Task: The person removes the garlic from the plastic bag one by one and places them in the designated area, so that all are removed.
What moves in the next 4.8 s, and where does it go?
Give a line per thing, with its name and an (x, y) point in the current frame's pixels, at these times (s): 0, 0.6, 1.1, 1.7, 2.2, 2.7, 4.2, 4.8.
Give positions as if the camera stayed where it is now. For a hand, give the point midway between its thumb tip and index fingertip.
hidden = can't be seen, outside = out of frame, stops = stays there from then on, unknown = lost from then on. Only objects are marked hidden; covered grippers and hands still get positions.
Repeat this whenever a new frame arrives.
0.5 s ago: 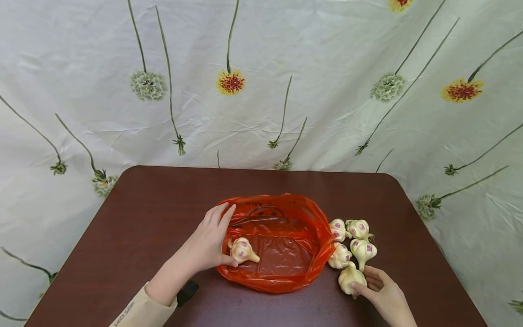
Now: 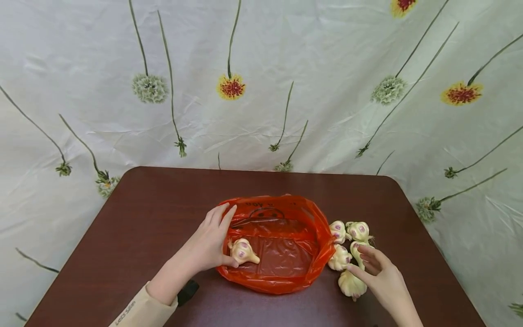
garlic bulb with purple marks: (243, 252) (243, 252) (243, 252) (243, 252) (242, 251) (239, 257) (266, 223) (300, 217)
right hand: (341, 253) (290, 217) (248, 215) (232, 237) (229, 247) (225, 257) (253, 220) (288, 213)

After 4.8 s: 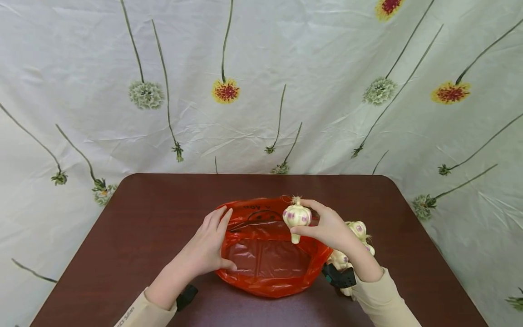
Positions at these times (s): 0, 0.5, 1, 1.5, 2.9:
garlic bulb with purple marks: (297, 217) (337, 222) (380, 250) (382, 275) (373, 283)
right hand: (285, 214) (326, 218) (369, 245) (373, 269) (365, 264)

